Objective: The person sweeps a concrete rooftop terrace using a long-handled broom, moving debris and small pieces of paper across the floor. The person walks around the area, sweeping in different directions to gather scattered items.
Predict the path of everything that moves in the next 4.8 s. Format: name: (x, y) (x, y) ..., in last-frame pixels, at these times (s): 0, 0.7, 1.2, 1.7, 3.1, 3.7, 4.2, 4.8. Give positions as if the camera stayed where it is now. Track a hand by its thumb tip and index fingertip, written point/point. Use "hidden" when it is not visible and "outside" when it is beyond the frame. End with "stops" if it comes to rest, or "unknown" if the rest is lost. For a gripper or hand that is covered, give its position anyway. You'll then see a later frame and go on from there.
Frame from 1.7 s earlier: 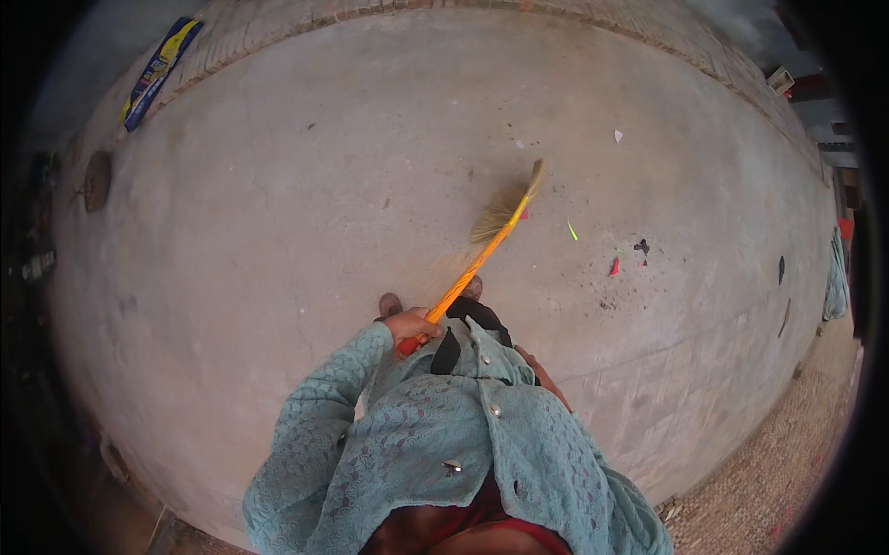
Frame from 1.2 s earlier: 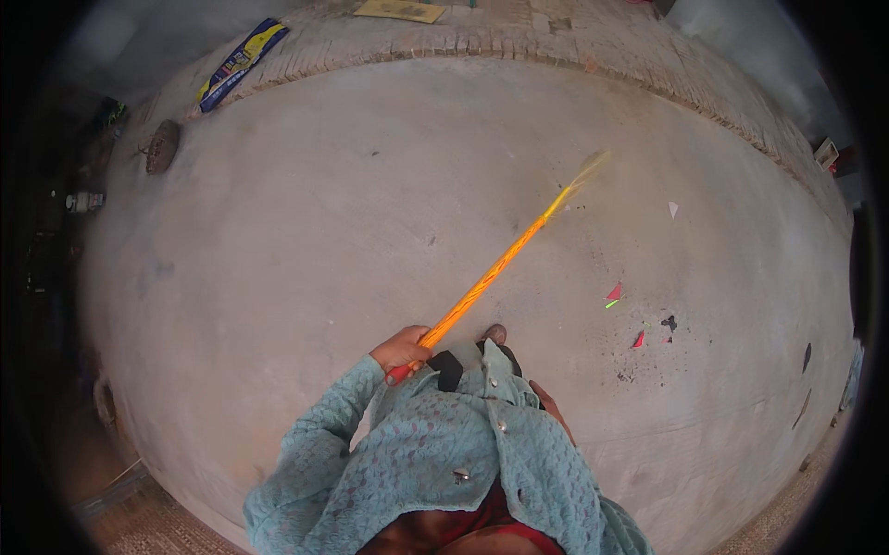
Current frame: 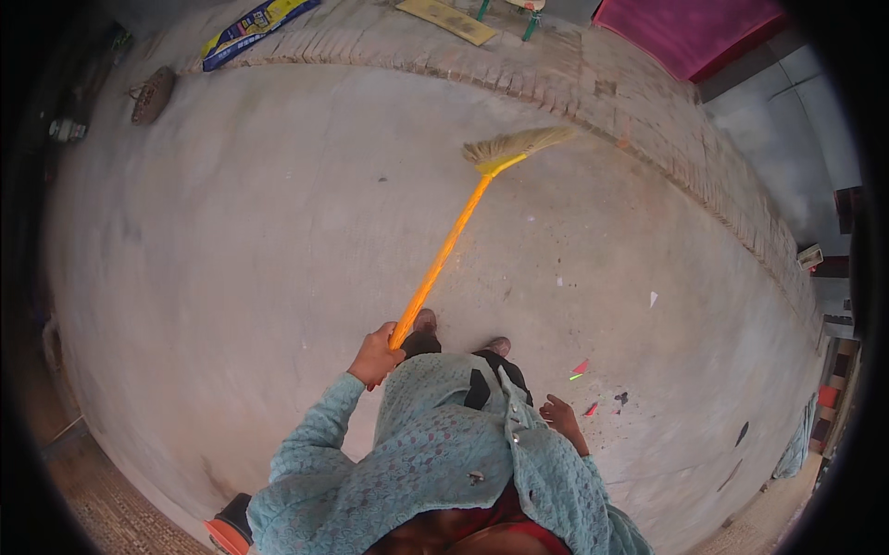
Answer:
orange-handled straw broom: (456, 232) (515, 262) (603, 264) (509, 218) (602, 347) (643, 302) (644, 301) (652, 216)
left hand: (403, 352)/(401, 331) (474, 335)/(469, 328) (538, 341)/(536, 324) (515, 302)/(505, 288) (405, 334)/(402, 328) (435, 309)/(430, 304) (382, 339)/(379, 337) (483, 221)/(480, 220)
right hand: (546, 406)/(548, 395) (569, 362)/(566, 355) (563, 288)/(562, 287) (497, 246)/(498, 248) (596, 385)/(596, 375) (633, 355)/(634, 338) (640, 331)/(641, 330) (665, 282)/(660, 265)

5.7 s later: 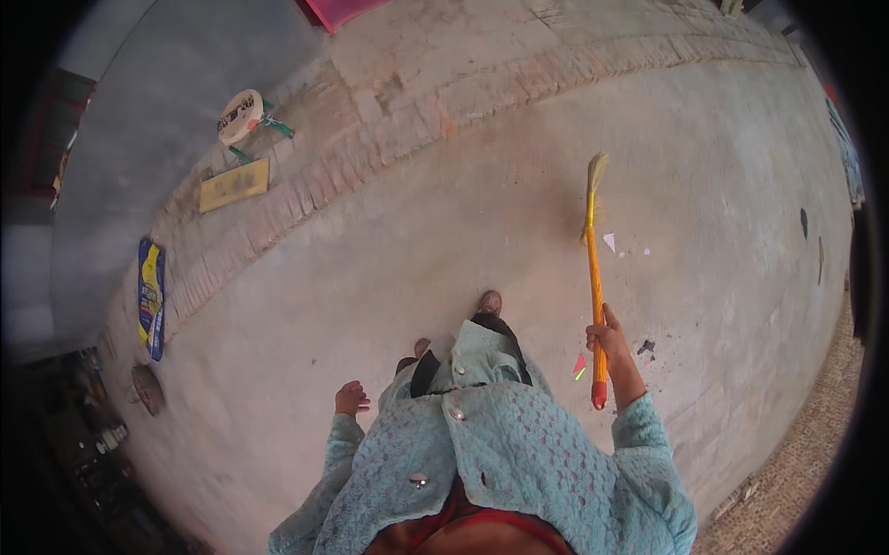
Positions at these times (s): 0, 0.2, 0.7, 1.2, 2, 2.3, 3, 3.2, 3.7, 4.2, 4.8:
orange-handled straw broom: (594, 272) (565, 260) (557, 241) (593, 173) (568, 116) (616, 71) outside (409, 21) (540, 25) (496, 0) (557, 35)
left hand: (359, 388)/(360, 383) (360, 380)/(360, 375) (356, 388)/(356, 383) (380, 336)/(382, 334) (378, 222)/(377, 225) (428, 161)/(422, 163) (455, 32)/(447, 35) (441, 50)/(431, 54) (524, 46)/(522, 54) (495, 32)/(489, 38) (499, 55)/(502, 62)
right hand: (591, 330)/(604, 305) (582, 336)/(585, 305) (579, 283)/(582, 270) (617, 223)/(610, 207) (610, 132)/(600, 132) (623, 88)/(622, 87) (467, 26)/(468, 28) (525, 76)/(522, 75) (608, 124)/(608, 130) (612, 126)/(611, 133) (603, 130)/(602, 135)

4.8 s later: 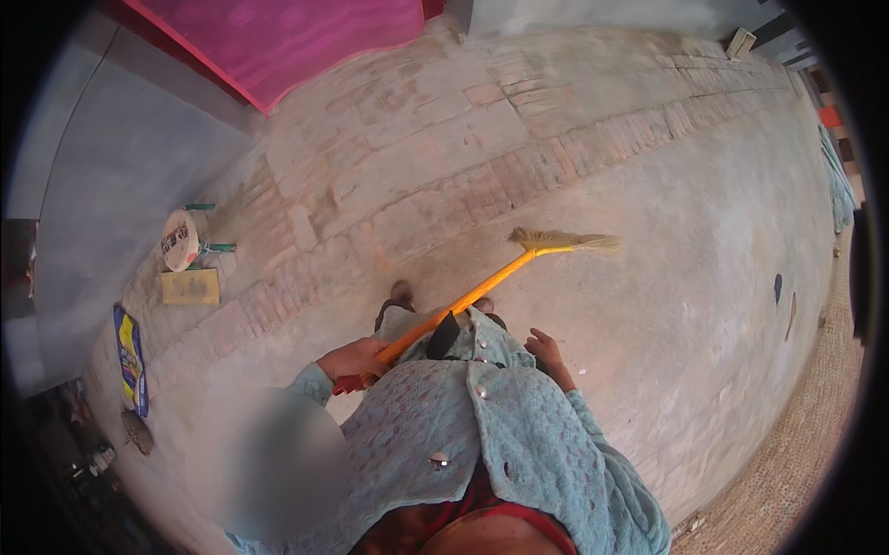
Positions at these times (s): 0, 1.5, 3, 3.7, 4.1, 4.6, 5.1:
orange-handled straw broom: (479, 290) (306, 171) (547, 222) (539, 298) (543, 320) (561, 320) (581, 299)
left hand: (387, 369)/(396, 359) (330, 222)/(328, 221) (474, 302)/(477, 302) (366, 310)/(362, 304) (365, 303)/(365, 302) (352, 312)/(353, 311) (371, 297)/(370, 294)
right hand: (528, 340)/(532, 330) (526, 383)/(528, 375) (504, 257)/(505, 250) (535, 367)/(537, 346) (548, 387)/(548, 364) (561, 370)/(572, 358) (583, 357)/(581, 337)

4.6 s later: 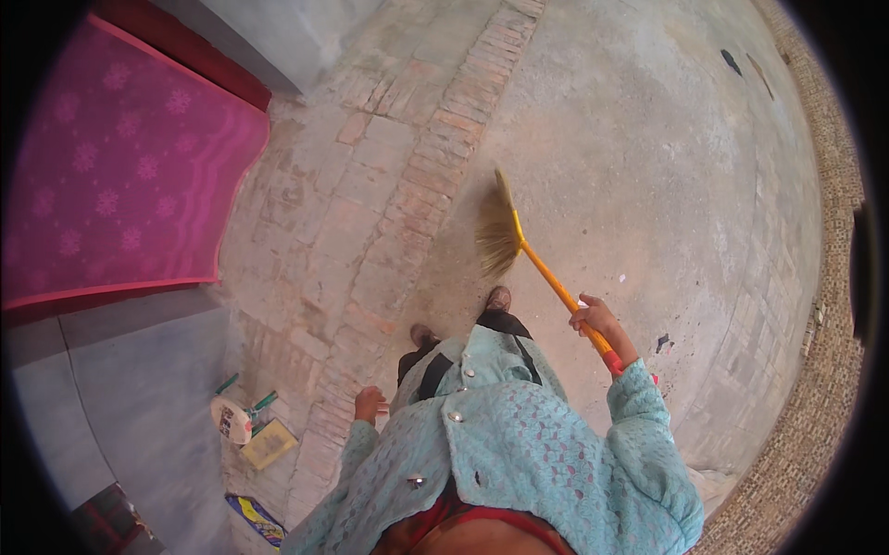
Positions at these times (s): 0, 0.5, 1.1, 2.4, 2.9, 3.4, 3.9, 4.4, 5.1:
orange-handled straw broom: (546, 273) (540, 251) (569, 223) (588, 207) (658, 232) (592, 333) (592, 172) (646, 197) (598, 238)
white triangular paper scrap: (585, 301) (585, 301) (585, 301) (585, 301) (585, 301) (585, 301) (634, 262) stops
left hand: (378, 391)/(380, 389) (380, 372)/(380, 368) (376, 398)/(372, 399) (415, 180)/(413, 182) (428, 178)/(423, 181) (480, 127)/(478, 131) (486, 108)/(484, 112) (615, 160)/(601, 175) (570, 203)/(568, 204)
right hand: (575, 319)/(582, 296) (579, 302)/(569, 281) (588, 276)/(586, 254) (597, 254)/(600, 250) (638, 275)/(646, 280) (585, 334)/(582, 337) (569, 167)/(569, 170) (608, 187)/(614, 193) (555, 302)/(551, 301)

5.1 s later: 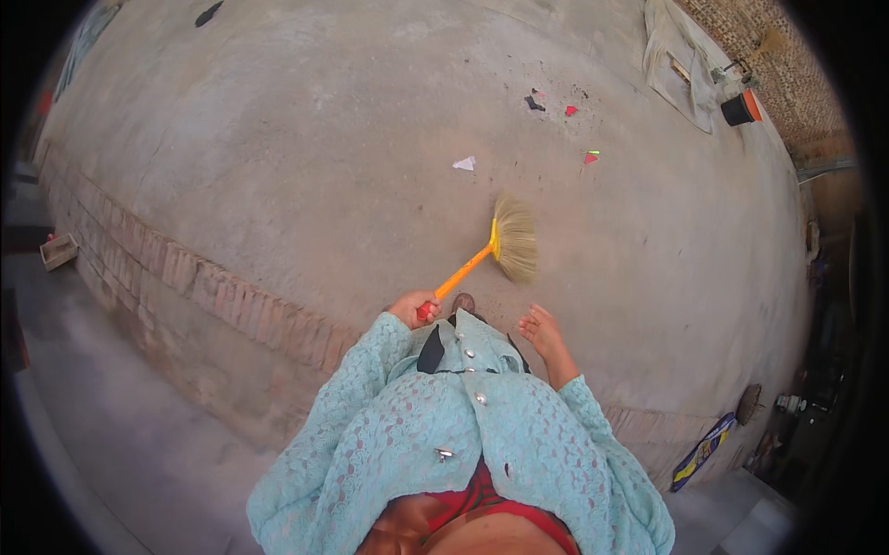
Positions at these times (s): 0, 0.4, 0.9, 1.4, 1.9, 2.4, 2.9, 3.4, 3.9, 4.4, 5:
orange-handled straw broom: (469, 265) (345, 256) (342, 212) (503, 236) (362, 198) (357, 211) (547, 222) (497, 204) (370, 167) (500, 154) (640, 216)
white triangular paper scrap: (465, 164) (465, 164) (465, 164) (465, 164) (401, 156) (317, 152) (294, 163) stops
left hand: (437, 300)/(437, 300) (328, 329)/(328, 326) (326, 356)/(320, 327) (451, 291)/(455, 277) (358, 265)/(356, 264) (345, 320)/(341, 312) (485, 278)/(488, 270) (450, 248)/(448, 247) (358, 240)/(354, 238) (434, 239)/(436, 222) (594, 227)/(595, 225)
right hand: (533, 310)/(530, 306) (532, 337)/(532, 331) (519, 336)/(519, 326) (539, 347)/(539, 339) (539, 343)/(539, 335) (535, 333)/(534, 326) (543, 345)/(543, 338) (549, 348)/(547, 343) (552, 283)/(552, 276) (561, 304)/(560, 300) (618, 304)/(615, 301)

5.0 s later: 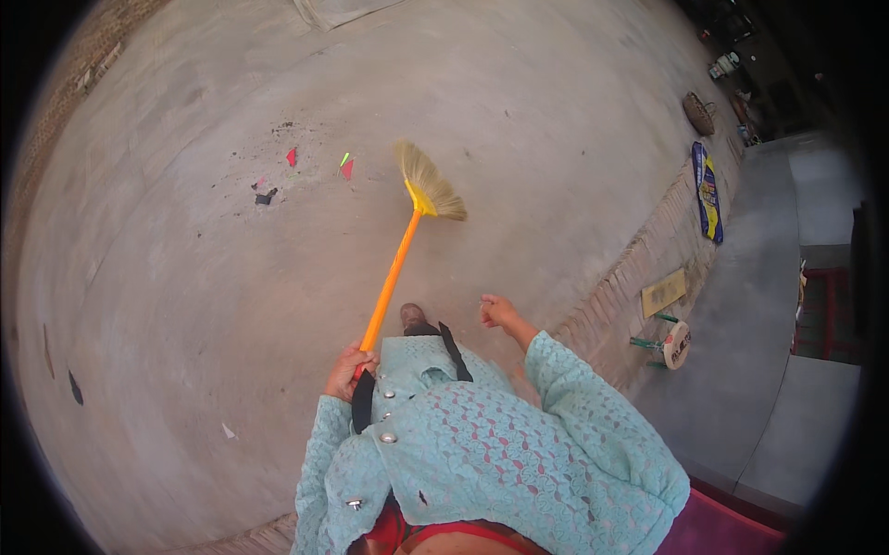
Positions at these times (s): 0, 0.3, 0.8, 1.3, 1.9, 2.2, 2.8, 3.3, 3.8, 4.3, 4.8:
orange-handled straw broom: (399, 259) (361, 264) (236, 387) (234, 379) (264, 350) (218, 391) (263, 283) (275, 243) (170, 282) (197, 183) (244, 175)
neon green strip: (343, 160) (343, 160) (343, 160) (343, 160) (343, 160) (343, 160) (343, 160) (268, 188) (189, 228) (182, 225) (182, 225)
left hand: (370, 356)/(374, 336) (348, 333)/(348, 324) (278, 441)/(274, 438) (294, 459)/(282, 444) (302, 406)/(294, 397) (277, 433)/(262, 423) (299, 382)/(296, 351) (290, 309)/(290, 301) (222, 333)/(214, 334) (213, 265)/(218, 256) (255, 227)/(257, 232)
right hand: (483, 308)/(482, 298) (483, 314)/(484, 304) (424, 306)/(421, 296) (443, 309)/(439, 300) (447, 303)/(445, 293) (365, 294)/(361, 282) (345, 292)/(350, 287) (392, 200)/(392, 202) (294, 177)/(295, 180) (363, 140)/(367, 144) (342, 113)/(345, 118)

